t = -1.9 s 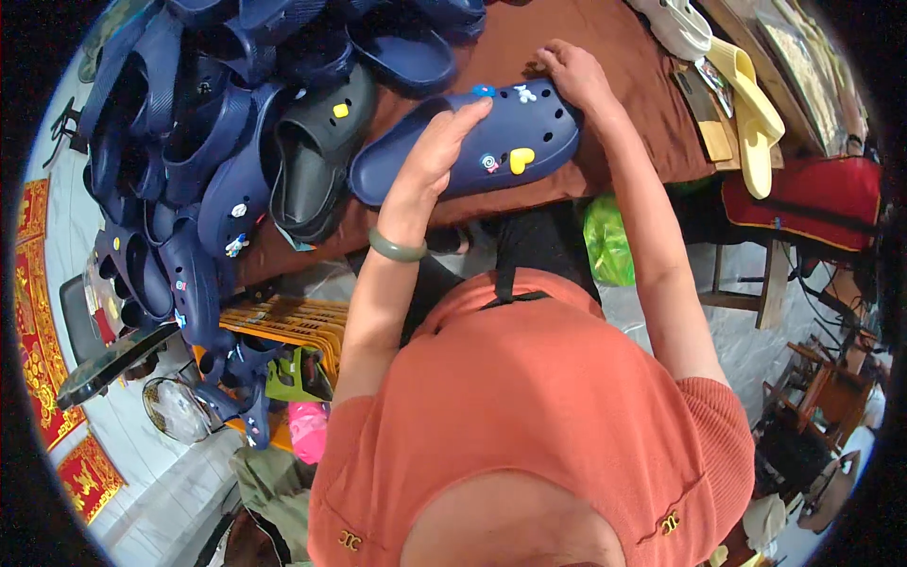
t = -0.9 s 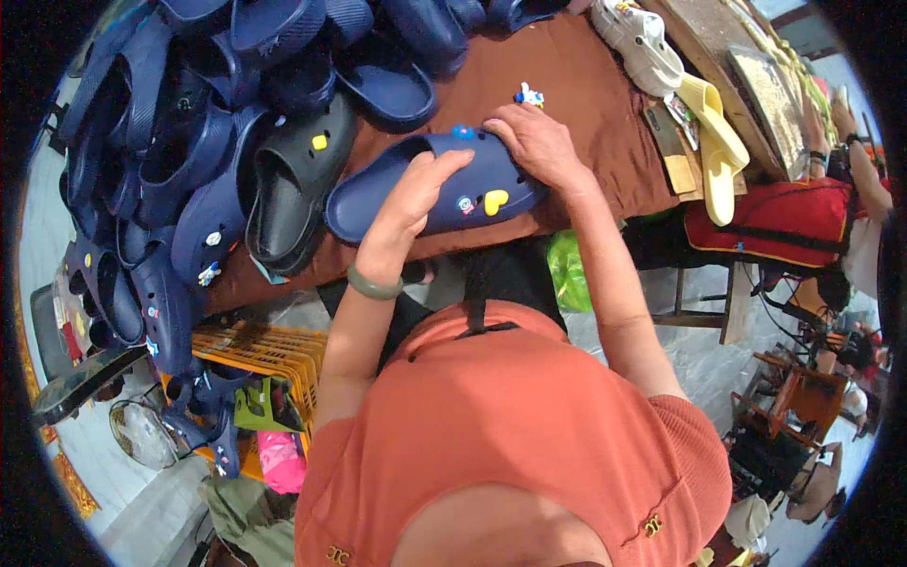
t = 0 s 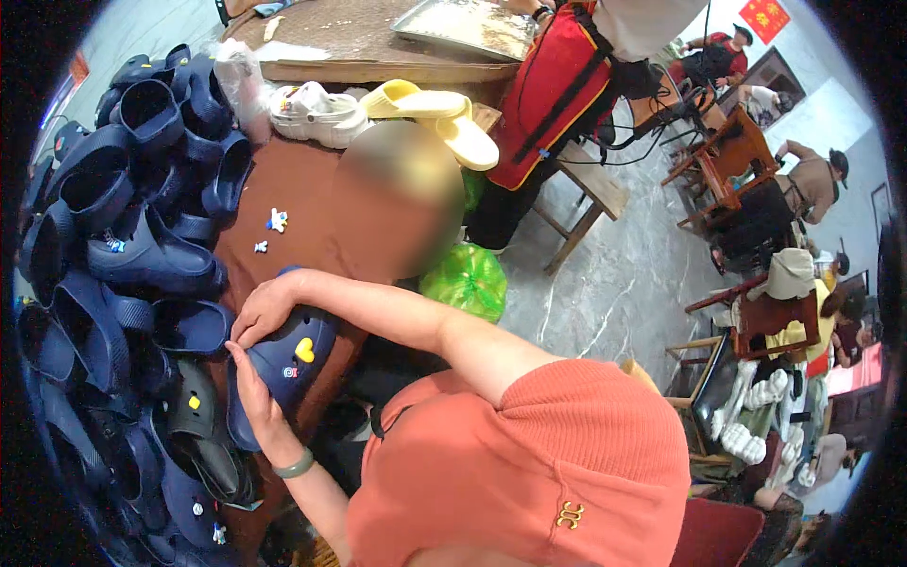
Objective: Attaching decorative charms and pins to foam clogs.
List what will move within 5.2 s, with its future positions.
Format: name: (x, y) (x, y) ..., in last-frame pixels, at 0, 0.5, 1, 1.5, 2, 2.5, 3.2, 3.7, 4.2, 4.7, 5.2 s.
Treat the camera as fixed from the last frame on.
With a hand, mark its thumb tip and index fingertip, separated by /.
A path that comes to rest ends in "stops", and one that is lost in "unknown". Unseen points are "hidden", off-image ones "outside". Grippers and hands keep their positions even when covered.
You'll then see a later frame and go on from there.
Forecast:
yellow heart charm: (303, 349) (303, 349) (303, 349) (303, 349) (300, 347) (284, 317) (262, 272) stops
left hand: (229, 345)/(250, 328) (252, 328)/(271, 314) (252, 333)/(271, 321) (250, 327)/(276, 321) (248, 327)/(276, 322) (248, 326)/(277, 322) (248, 328)/(264, 313) (246, 329)/(268, 325) (246, 328)/(275, 349) (250, 325)/(275, 353) (251, 325)/(277, 326)
right hand: (246, 353)/(236, 345) (248, 321)/(250, 322) (249, 326)/(248, 320) (272, 234)/(277, 224) (313, 357)/(269, 317) (271, 269)/(265, 265) (297, 371)/(251, 322) (294, 367)/(266, 335) (296, 366)/(283, 349) (293, 348)/(282, 342) (306, 208)/(303, 199)

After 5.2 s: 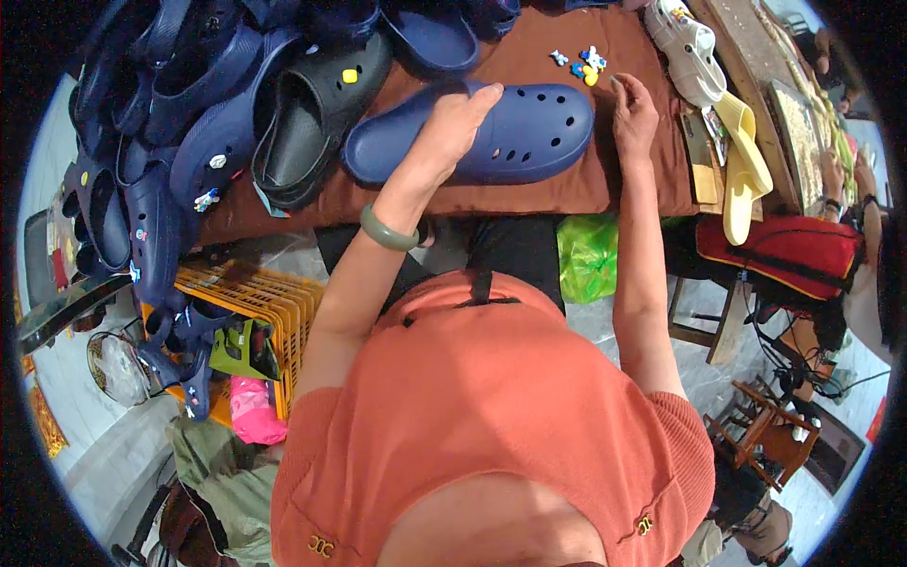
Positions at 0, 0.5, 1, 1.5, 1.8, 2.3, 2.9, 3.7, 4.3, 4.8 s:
large white and blue bunny charm: (592, 58) (593, 56) (574, 55) (592, 52) (592, 96) (570, 115) (568, 113) (573, 119) stops
yellow heart charm: (590, 77) (590, 77) (590, 77) (590, 77) (590, 77) (590, 77) (590, 77) (595, 82) (597, 85) (512, 79)
left hand: (499, 87)/(512, 116) (501, 85)/(517, 112) (499, 89)/(514, 117) (500, 89)/(516, 116) (500, 86)/(517, 112) (501, 86)/(517, 111) (500, 88)/(515, 114) (503, 109)/(510, 122) (506, 116)/(484, 120) (510, 113)/(497, 125)
right hand: (619, 81)/(623, 74) (595, 60)/(595, 46) (585, 57)/(591, 52) (584, 60)/(593, 53) (588, 103)/(595, 86) (592, 136)/(582, 116) (580, 162)/(573, 125) (586, 88)/(591, 79) (598, 94)/(598, 83) (525, 83)/(522, 70)

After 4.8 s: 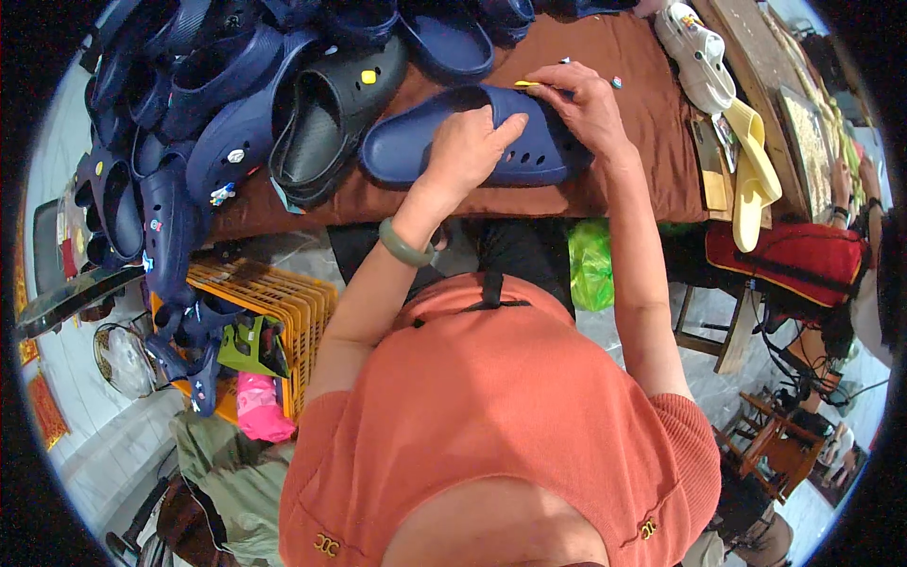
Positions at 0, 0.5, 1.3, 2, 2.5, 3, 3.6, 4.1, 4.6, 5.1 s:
small round pink and blue charm: (616, 82) (616, 82) (616, 82) (616, 82) (592, 112) (565, 146) (546, 157) (539, 155) stops
right hand: (538, 88)/(535, 75) (532, 94)/(520, 82) (528, 105)/(521, 91) (590, 93)/(596, 80) (615, 81)/(619, 77) (564, 156)/(576, 146) (545, 169)/(553, 161) (537, 175)/(543, 161) (537, 186)/(537, 158) (537, 187)/(537, 160)

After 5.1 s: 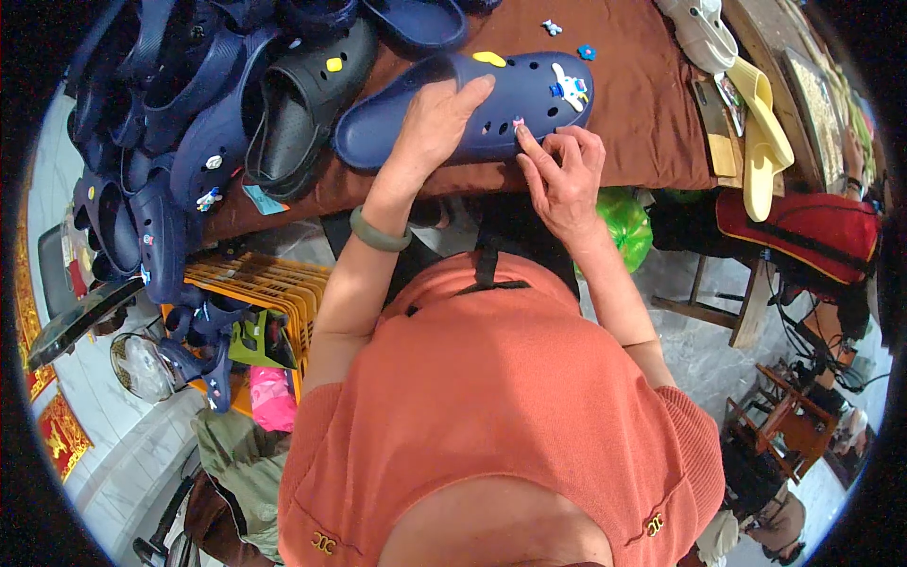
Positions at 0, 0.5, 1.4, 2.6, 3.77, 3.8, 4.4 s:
navy blue foam clog: (466, 109) (466, 109) (464, 98) (461, 83) (460, 81) (459, 81) (459, 112)
blue flower charm: (587, 52) (587, 52) (613, 49) (503, 84) hidden hidden (496, 131)
left hand: (484, 80)/(475, 104) (484, 79)/(479, 103) (489, 63)/(492, 80) (488, 44)/(486, 81) (511, 72)/(499, 70) (512, 75)/(503, 72) (488, 135)/(487, 119)

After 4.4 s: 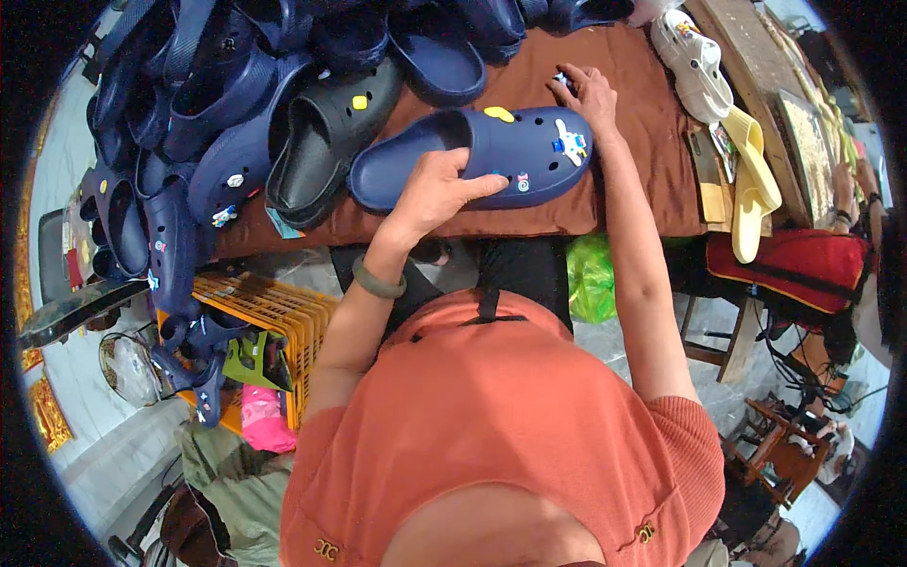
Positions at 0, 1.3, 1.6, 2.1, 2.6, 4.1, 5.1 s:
navy blue foam clog: (473, 159) (464, 160) (464, 161) (464, 159) (465, 161) (102, 215) (118, 192)
small white figure charm: (563, 79) (545, 111) (538, 119) (535, 119) hidden hidden hidden
blue flower charm: (507, 180) (520, 174) hidden hidden hidden (112, 185) hidden
left hand: (499, 183)/(498, 166) (507, 182)/(511, 165) (503, 183)/(507, 167) (506, 179)/(504, 169) (504, 182)/(507, 169) (74, 246)/(87, 218) (104, 178)/(111, 153)
right hand: (557, 81)/(564, 72) (557, 118)/(547, 101) (562, 123)/(541, 109) (552, 126)/(540, 109) (544, 130)/(540, 114) (599, 142)/(592, 132) (588, 138)/(586, 130)

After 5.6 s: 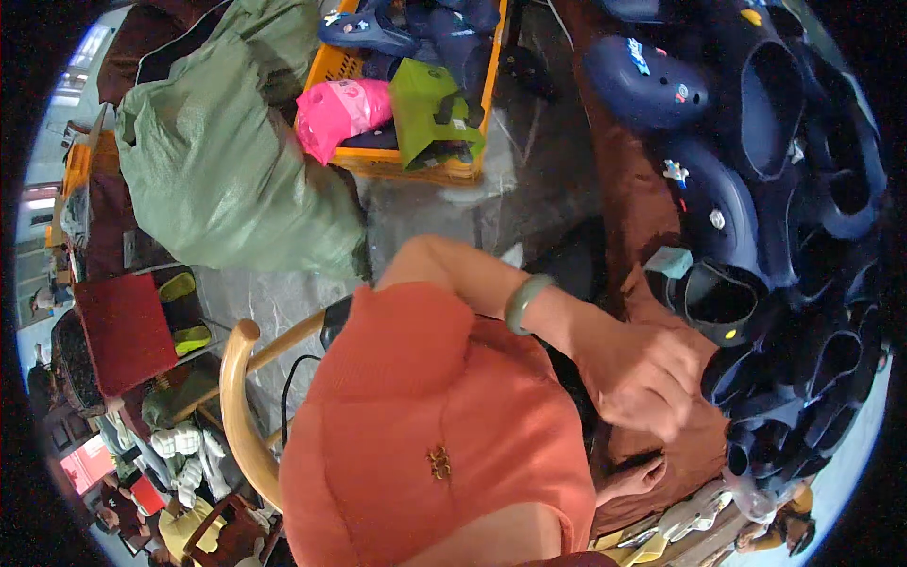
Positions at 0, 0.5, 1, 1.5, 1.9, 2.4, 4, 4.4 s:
navy blue foam clog: (366, 31) (366, 31) (366, 31) (366, 31) (366, 31) (366, 31) (719, 84) (663, 421)
left hand: (649, 430)/(650, 430) (577, 326)/(598, 300) (604, 263)/(603, 246) (638, 282)/(640, 256) (582, 281)/(574, 238) (432, 62)/(428, 60) (743, 109)/(764, 124) (675, 386)/(681, 399)
right hand: (660, 458)/(664, 454) (660, 465)/(661, 463) (647, 444)/(652, 445) (643, 438)/(644, 439) (647, 440)/(646, 439) (653, 454)/(657, 454) (648, 441)/(655, 442) (656, 472)/(663, 465)

